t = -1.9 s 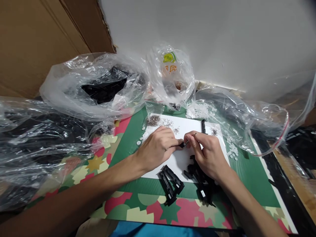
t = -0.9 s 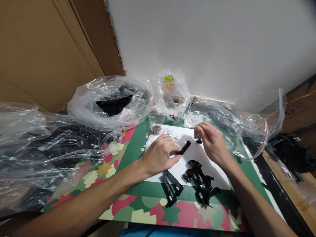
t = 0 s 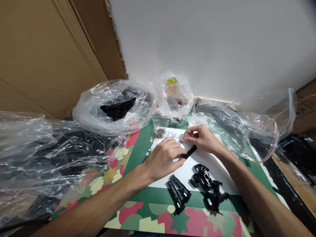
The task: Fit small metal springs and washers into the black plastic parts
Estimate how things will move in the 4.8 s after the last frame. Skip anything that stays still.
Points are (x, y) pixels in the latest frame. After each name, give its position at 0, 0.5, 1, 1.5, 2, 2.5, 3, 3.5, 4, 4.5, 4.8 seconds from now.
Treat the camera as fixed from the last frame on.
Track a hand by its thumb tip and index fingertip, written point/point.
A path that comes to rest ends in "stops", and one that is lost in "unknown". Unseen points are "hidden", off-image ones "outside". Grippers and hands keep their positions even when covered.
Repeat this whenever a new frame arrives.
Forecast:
long black plastic part: (190, 152) (192, 147) (193, 148) (193, 148) (192, 148) (190, 146) (194, 147) (192, 149) (188, 150) (190, 151) (191, 152)
left hand: (184, 157)/(185, 158) (188, 155)/(189, 152) (189, 156)/(191, 154) (191, 157)/(191, 154) (190, 154)/(189, 152) (187, 149)/(189, 146) (185, 149)/(190, 149) (184, 152)/(189, 150) (183, 153)/(186, 152) (182, 155)/(190, 152) (182, 157)/(191, 151)
right hand: (184, 138)/(186, 141) (200, 141)/(199, 143) (197, 140)/(198, 143) (200, 142)/(200, 145) (198, 143)/(199, 147) (201, 143)/(198, 143) (203, 146)/(200, 142) (200, 147)/(199, 146) (211, 133)/(204, 140) (203, 136)/(202, 148) (201, 138)/(200, 148)

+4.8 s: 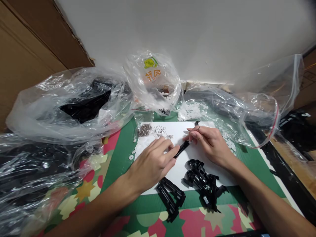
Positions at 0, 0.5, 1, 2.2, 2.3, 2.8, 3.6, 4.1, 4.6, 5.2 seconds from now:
long black plastic part: (182, 149) (182, 149) (181, 150) (248, 143) outside (302, 118) hidden hidden hidden hidden
long black plastic part: hidden hidden hidden hidden hidden hidden hidden hidden (210, 172) (198, 176)
left hand: (172, 156)/(182, 148) (173, 156)/(181, 148) (173, 155)/(179, 153) (179, 157)/(186, 156) (174, 146)/(176, 144) (149, 128)/(159, 127) (166, 144)/(172, 147) (182, 157)/(189, 153) (180, 157)/(189, 161) (189, 173)/(191, 163)
right hand: (192, 132)/(192, 143) (191, 133)/(193, 145) (189, 138)/(189, 148) (270, 152)/(266, 148) outside (312, 116)/(311, 110) (218, 178)/(216, 177) (205, 166)/(206, 172) (210, 162)/(207, 160) (207, 154)/(209, 156)

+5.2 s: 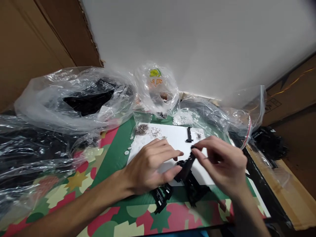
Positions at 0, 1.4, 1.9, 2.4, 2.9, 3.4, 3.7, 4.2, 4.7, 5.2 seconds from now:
long black plastic part: (187, 167) (175, 152) (174, 159) (174, 159) (174, 160) (178, 166) (162, 195) hidden hidden hidden
left hand: (180, 166)/(182, 159) (173, 154)/(175, 158) (172, 157)/(173, 160) (172, 157)/(173, 162) (171, 157)/(172, 161) (175, 163)/(173, 170) (179, 190)/(184, 193) (186, 205)/(174, 198) (179, 194)/(171, 194) (169, 184)/(170, 190)
right hand: (195, 150)/(197, 152) (215, 156)/(213, 161) (178, 161)/(178, 168) (178, 161)/(178, 167) (179, 162)/(178, 166) (183, 163)/(183, 165) (179, 149)/(177, 150) (148, 151)/(144, 151) (149, 152)/(148, 152) (153, 149)/(154, 153)

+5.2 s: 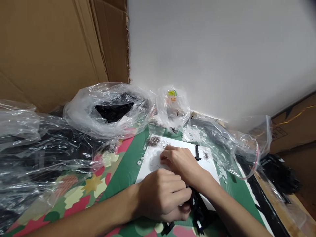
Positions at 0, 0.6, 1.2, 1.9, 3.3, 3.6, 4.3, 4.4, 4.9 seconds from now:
long black plastic part: hidden hidden (188, 166) (187, 167) (170, 145) (179, 148) (188, 160) (190, 163) (190, 163)
small white washer: hidden hidden (196, 167) (190, 167) hidden hidden (190, 160) (192, 164) hidden
left hand: (183, 198)/(183, 204) (184, 193)/(188, 200) (183, 163)/(193, 167) (178, 163)/(190, 166) (178, 144)/(174, 158) (186, 149)/(180, 161) (196, 164)/(196, 167) (198, 166)/(197, 165) (197, 164)/(196, 170)
right hand: (165, 160)/(165, 164) (166, 163)/(165, 169) (196, 169)/(197, 169) (189, 166)/(190, 167) (262, 184)/(262, 187) (263, 203)/(262, 203) (260, 196)/(268, 200) (245, 183)/(252, 184) (206, 181)/(196, 173)

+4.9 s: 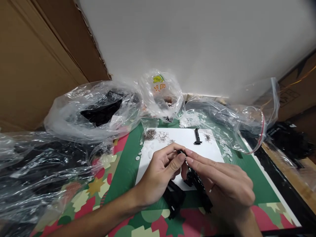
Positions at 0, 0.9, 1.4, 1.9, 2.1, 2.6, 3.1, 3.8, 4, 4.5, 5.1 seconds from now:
long black plastic part: (182, 153) (183, 160) (187, 161) (169, 154) (177, 156) (185, 149) (188, 155) (175, 146) (178, 147) (184, 142) (176, 138)
left hand: (188, 154)/(190, 158) (186, 150)/(194, 160) (185, 154)/(188, 178) (174, 141)/(169, 164) (180, 144)/(181, 164) (185, 145)/(176, 163) (191, 153)/(182, 170) (176, 134)/(179, 138) (181, 140)/(180, 140) (182, 145)/(174, 144) (182, 143)/(171, 149)
right hand: (202, 168)/(186, 163) (196, 165)/(186, 163) (183, 165)/(186, 162) (184, 161)/(179, 158) (187, 155)/(183, 149) (185, 148)/(194, 159) (190, 152)/(195, 165) (225, 150)/(226, 150) (216, 139)/(217, 142) (212, 140)/(211, 142) (211, 139)/(212, 143)

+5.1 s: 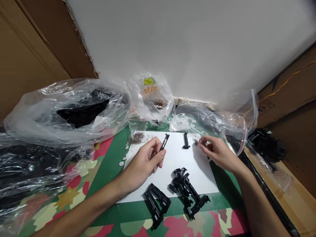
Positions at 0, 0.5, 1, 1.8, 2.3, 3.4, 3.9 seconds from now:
long black plastic part: (164, 144) (172, 150) (171, 149) (172, 151) (169, 143) (174, 153) (174, 152)
left hand: (169, 149)/(158, 156) (174, 158)/(178, 163) (173, 158)/(174, 168) (172, 165)/(176, 169) (166, 155)/(176, 156) (176, 166)/(175, 152) (176, 168)/(175, 153)
right hand: (200, 145)/(200, 149) (178, 157)/(177, 161) (178, 162)/(174, 162) (177, 161)/(176, 164) (183, 160)/(181, 163) (185, 165)/(178, 166) (186, 170)/(178, 169)

